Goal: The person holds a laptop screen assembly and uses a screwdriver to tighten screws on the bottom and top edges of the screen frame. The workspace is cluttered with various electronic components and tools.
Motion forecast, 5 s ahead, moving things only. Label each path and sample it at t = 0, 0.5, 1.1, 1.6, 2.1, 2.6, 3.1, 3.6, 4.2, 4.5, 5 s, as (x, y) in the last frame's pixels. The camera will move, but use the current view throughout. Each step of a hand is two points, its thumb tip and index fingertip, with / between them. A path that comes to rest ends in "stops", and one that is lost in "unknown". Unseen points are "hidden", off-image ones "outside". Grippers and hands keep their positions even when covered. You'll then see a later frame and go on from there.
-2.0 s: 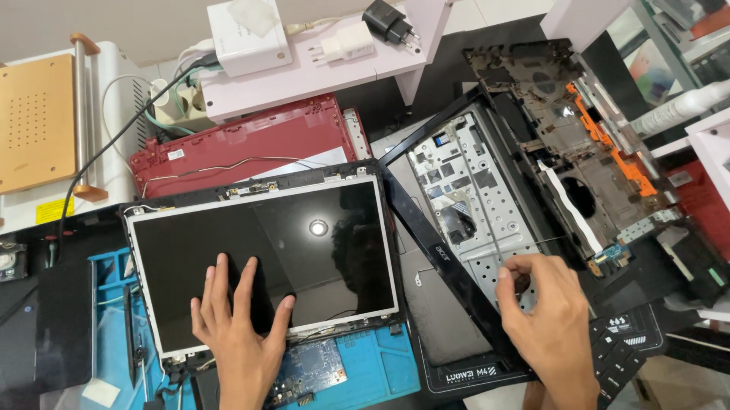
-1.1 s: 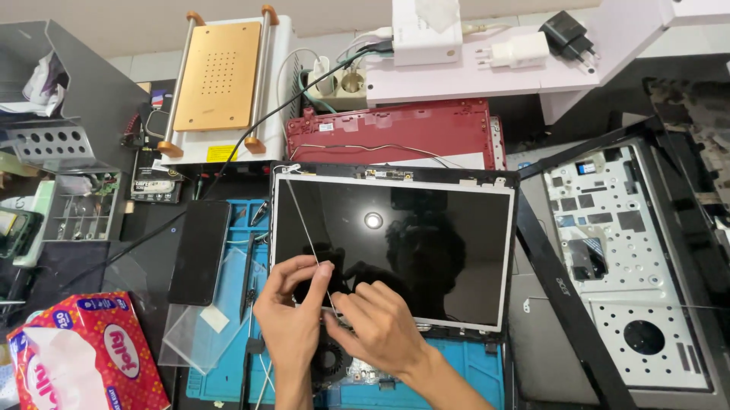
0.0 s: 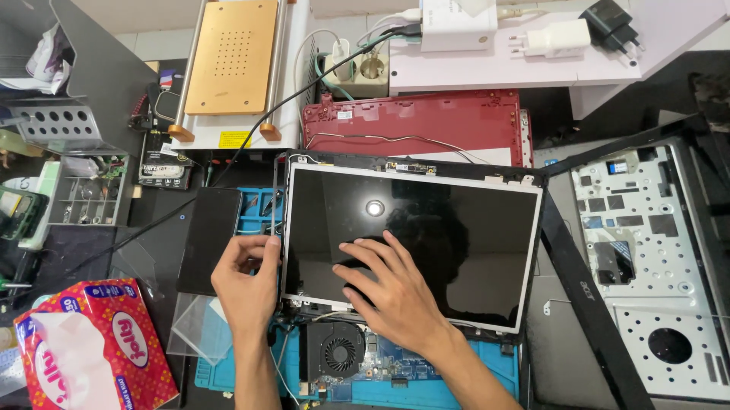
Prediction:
thin metal hinge bracket: (274, 219) (274, 219) (279, 222) (273, 232) (235, 241) (198, 314) (211, 288) (281, 232) stops
left hand: (273, 239)/(270, 243) (275, 245)/(271, 248) (274, 247)/(270, 245) (273, 270)/(268, 267) (254, 274)/(247, 274) (241, 314)/(233, 318) (244, 304)/(238, 310) (277, 263)/(269, 268) (279, 258)/(270, 264) (280, 258)/(271, 263) (276, 264)/(273, 266)
right hand: (349, 293)/(339, 271) (344, 315)/(336, 271) (342, 315)/(335, 273) (342, 313)/(334, 273) (342, 314)/(335, 274) (344, 327)/(327, 292) (343, 320)/(331, 292) (344, 322)/(332, 292) (344, 321)/(332, 291) (347, 322)/(332, 292) (393, 295)/(397, 262)

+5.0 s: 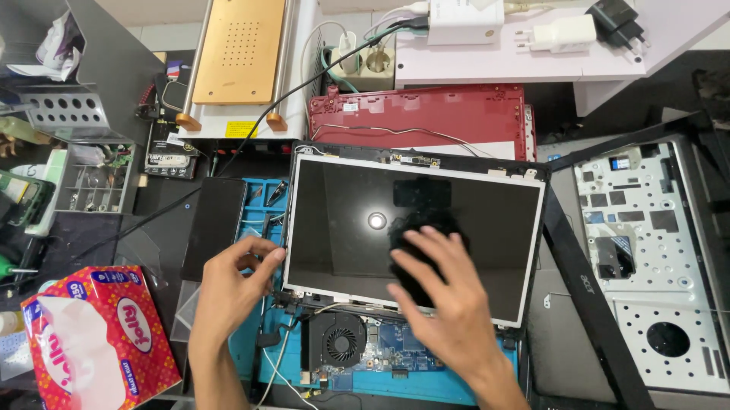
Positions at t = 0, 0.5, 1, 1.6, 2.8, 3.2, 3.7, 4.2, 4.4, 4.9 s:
left hand: (281, 254)/(279, 256) (280, 267)/(278, 268) (277, 284)/(276, 286) (273, 288)/(272, 289) (267, 300)/(267, 294) (268, 304)/(269, 297) (270, 303)/(270, 289) (267, 299)/(265, 283) (268, 299)/(264, 281) (268, 296)/(265, 278)
right hand: (397, 286)/(401, 253) (531, 237)/(549, 223) (519, 242)/(541, 231) (512, 244)/(533, 216) (520, 238)/(531, 219) stops

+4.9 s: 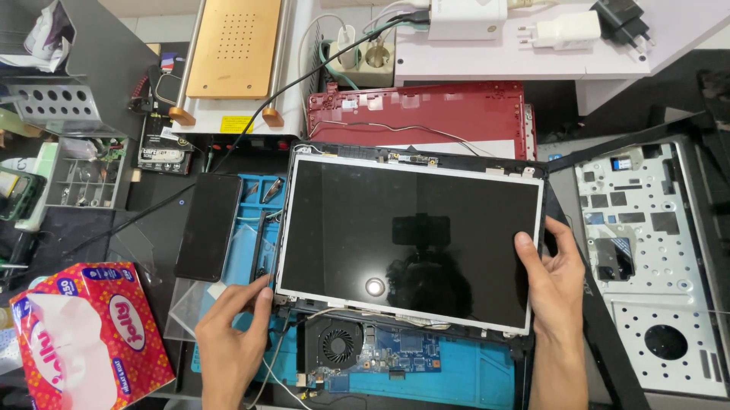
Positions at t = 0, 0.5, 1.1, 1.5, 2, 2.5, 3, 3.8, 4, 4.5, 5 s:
thin metal hinge bracket: (281, 225) (276, 223) (280, 225) (280, 226) (276, 230) (277, 229) (259, 221) (290, 231) (294, 230) (508, 262) (535, 259)
left hand: (267, 293)/(264, 274) (266, 290)/(262, 271) (267, 290)/(263, 272) (269, 290)/(264, 273) (258, 291)/(259, 277) (266, 289)/(264, 280) (254, 289)/(255, 288) (282, 285)/(275, 289) (286, 286)/(279, 292) (474, 331)/(468, 329) (529, 325)/(517, 324)
right hand: (523, 238)/(534, 219) (522, 239)/(533, 220) (521, 239)/(533, 219) (521, 238)/(533, 219) (519, 239)/(533, 218) (520, 239)/(533, 219) (519, 239)/(531, 218) (519, 241)/(532, 220) (521, 242)/(533, 221) (531, 242)/(538, 221) (541, 242)/(537, 223)

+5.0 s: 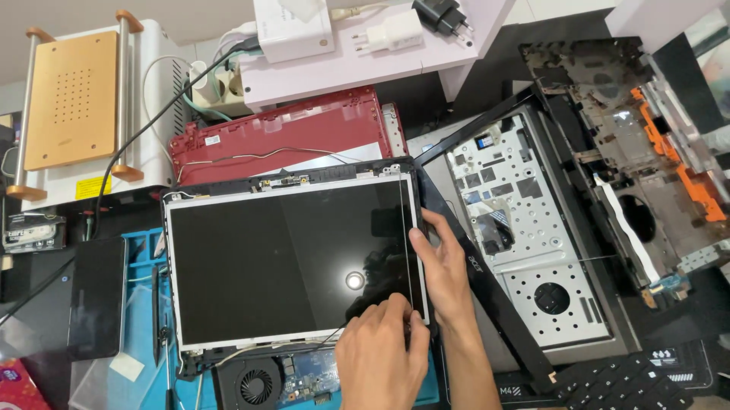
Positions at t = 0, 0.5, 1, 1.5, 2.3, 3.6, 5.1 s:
thin metal hinge bracket: (407, 253) (415, 250) (418, 256) (419, 260) (420, 261) stops
left hand: (414, 317)/(404, 319) (430, 310)/(417, 318) (421, 312)/(421, 310) (409, 335)/(418, 322) (394, 345)/(399, 331) (408, 361)/(409, 356) (399, 349)/(391, 342)
right hand: (414, 234)/(410, 215) (412, 234)/(405, 216) (412, 233)/(406, 216) (412, 235)/(407, 216) (411, 237)/(406, 217) (409, 232)/(406, 214) (414, 250)/(411, 213)

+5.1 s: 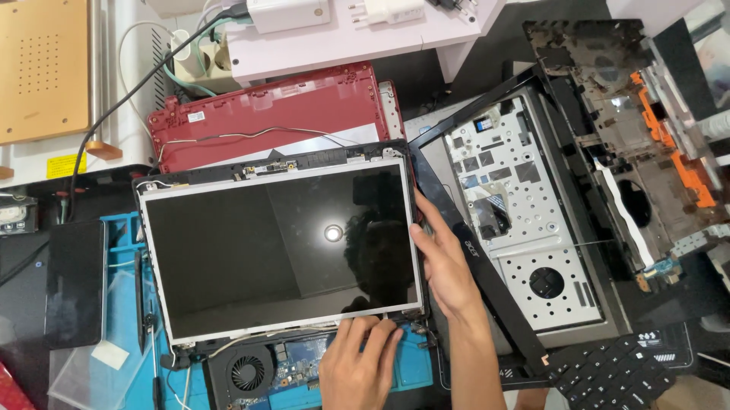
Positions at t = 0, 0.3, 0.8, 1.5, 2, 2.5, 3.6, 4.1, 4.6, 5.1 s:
left hand: (396, 332)/(389, 324) (399, 336)/(399, 321) (399, 337)/(400, 320) (394, 337)/(395, 321) (391, 330)/(388, 317) (392, 327)/(387, 318) (392, 329)/(388, 320) (394, 331)/(390, 323) (380, 327)/(371, 312) (392, 318)/(387, 292)
right hand: (413, 231)/(409, 194) (429, 255)/(426, 218) (433, 344)/(424, 323) (447, 331)/(446, 316) (424, 341)/(426, 319) (429, 343)/(423, 320) (446, 328)/(446, 318) (443, 330)/(444, 319) (441, 324)/(440, 307) (445, 314)/(442, 293)

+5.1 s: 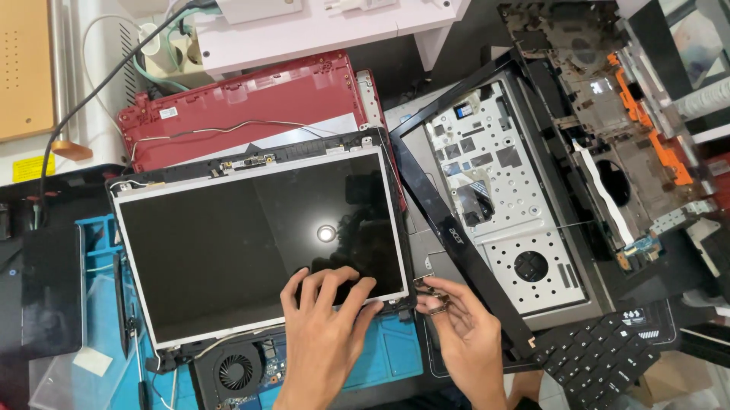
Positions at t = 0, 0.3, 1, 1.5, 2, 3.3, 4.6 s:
left hand: (376, 306)/(370, 281) (381, 298)/(370, 276) (332, 312)/(347, 291) (255, 327)/(227, 290) (201, 337)/(128, 295) (236, 310)/(219, 275) (349, 280)/(297, 228)
right hand: (430, 301)/(427, 281) (428, 301)/(425, 283) (426, 309)/(406, 276) (425, 306)/(407, 277) (419, 305)/(407, 278) (413, 303)/(403, 270) (411, 323)/(413, 305)

